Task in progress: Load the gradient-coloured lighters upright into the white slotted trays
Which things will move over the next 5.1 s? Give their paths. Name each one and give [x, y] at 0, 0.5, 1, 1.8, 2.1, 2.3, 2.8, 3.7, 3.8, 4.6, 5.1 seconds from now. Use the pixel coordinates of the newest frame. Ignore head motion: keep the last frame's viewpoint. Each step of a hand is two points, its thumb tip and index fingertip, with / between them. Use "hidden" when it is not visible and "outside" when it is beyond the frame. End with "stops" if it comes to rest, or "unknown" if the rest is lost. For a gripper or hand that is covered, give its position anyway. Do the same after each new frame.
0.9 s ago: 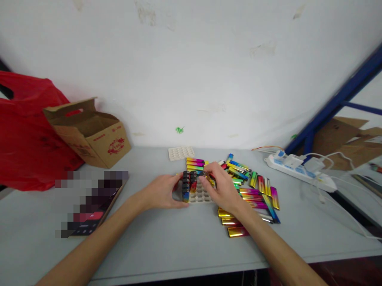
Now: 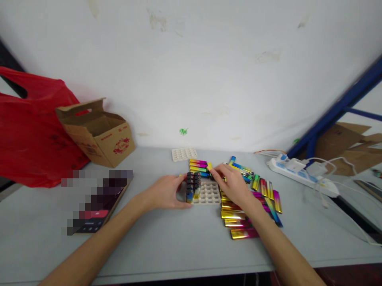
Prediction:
red-gold gradient lighter: hidden [217, 169] [220, 174] [218, 178] [213, 179] [209, 180] [200, 193] [198, 196] stops
right hand: [211, 172]/[212, 177] [214, 169]/[212, 168] [218, 162]/[215, 175] [214, 165]/[218, 183] unknown

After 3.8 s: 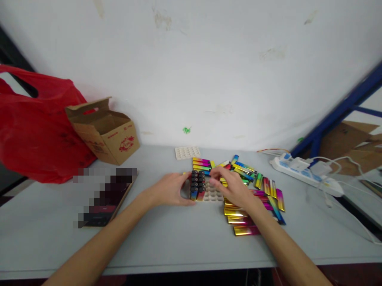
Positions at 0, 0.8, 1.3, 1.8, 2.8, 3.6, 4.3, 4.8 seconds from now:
red-gold gradient lighter: [201, 193] [201, 193] [201, 194] [200, 194] [191, 191] stops
magenta-gold gradient lighter: [202, 164] [203, 164] [202, 165] [204, 160] [220, 170] [210, 167] [204, 176] [203, 178]
left hand: [195, 203]/[191, 185] [194, 203]/[190, 184] [195, 204]/[191, 183] [194, 203]/[189, 185] [187, 199]/[184, 187] stops
right hand: [207, 184]/[208, 176] [206, 170]/[203, 163] [204, 170]/[204, 166] [212, 160]/[211, 163] [209, 163]/[218, 179] [208, 167]/[209, 176] [201, 177]/[206, 179] [209, 168]/[204, 171]

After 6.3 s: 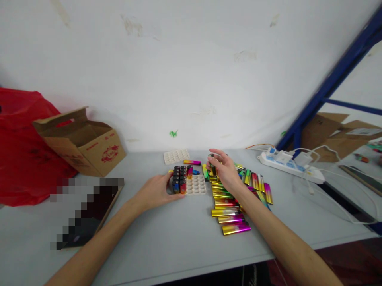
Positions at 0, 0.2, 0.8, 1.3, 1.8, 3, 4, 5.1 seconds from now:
green-gold gradient lighter: [213, 161] [207, 162] [207, 172] [207, 171] [196, 176] [191, 175] [190, 179] [189, 174]
blue-gold gradient lighter: [195, 172] [195, 172] [195, 172] [195, 172] hidden [195, 172] [199, 162] [206, 173]
right hand: [208, 158]/[209, 151] [203, 160]/[203, 160] [202, 159]/[209, 178] [203, 158]/[204, 177] [194, 172]/[194, 172] [196, 171]/[195, 173] [203, 161]/[203, 161] [197, 172]/[206, 181]

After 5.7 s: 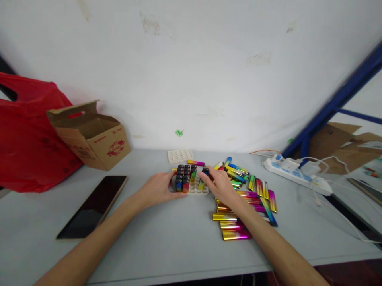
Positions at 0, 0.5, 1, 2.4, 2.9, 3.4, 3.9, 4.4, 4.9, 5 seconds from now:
blue-gold gradient lighter: [205, 173] [192, 180] hidden [192, 177] [192, 178] [193, 177] hidden hidden hidden hidden
red-gold gradient lighter: hidden hidden [182, 171] [212, 167] [208, 171] [201, 175] [195, 181] [194, 181] [193, 182] [191, 181]
right hand: [197, 174]/[201, 180] [190, 185]/[196, 184] [194, 177]/[186, 170] [211, 155]/[209, 172] [207, 159]/[205, 178] [197, 178]/[197, 175] [194, 179]/[195, 177] [197, 178]/[202, 179] [199, 165]/[199, 163] [201, 161]/[201, 159]

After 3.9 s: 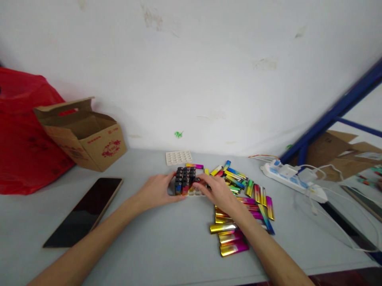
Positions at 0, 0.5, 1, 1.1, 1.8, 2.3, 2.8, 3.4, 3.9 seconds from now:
magenta-gold gradient lighter: [195, 165] [195, 165] [194, 165] [199, 162] [215, 170] [214, 176] [212, 176] [196, 192] [192, 192]
left hand: [185, 196]/[179, 179] [185, 196]/[179, 179] [183, 196]/[177, 181] [182, 196]/[177, 182] [183, 192]/[170, 187] [183, 195]/[173, 185] [183, 198]/[174, 186] [183, 199]/[177, 184] [184, 199]/[177, 183]
right hand: [193, 184]/[193, 181] [196, 182]/[201, 184] [198, 167]/[197, 165] [200, 164]/[200, 162] [216, 159]/[211, 160] [211, 163]/[212, 182] [209, 166]/[210, 181] [194, 189]/[196, 187] [189, 195]/[194, 190]

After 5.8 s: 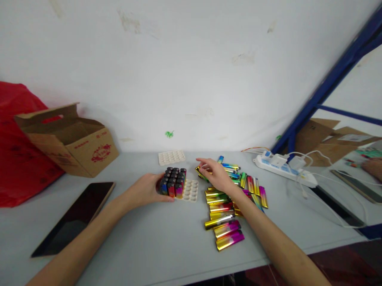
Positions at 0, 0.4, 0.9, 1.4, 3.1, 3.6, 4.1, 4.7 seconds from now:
green-gold gradient lighter: [202, 172] [202, 171] [199, 157] [205, 165] [191, 174] stops
right hand: [200, 169]/[194, 161] [203, 163]/[200, 160] [205, 160]/[207, 161] [200, 169]/[199, 161] [191, 172]/[190, 170] [204, 169]/[196, 165] [201, 176]/[199, 175] [202, 159]/[203, 169]

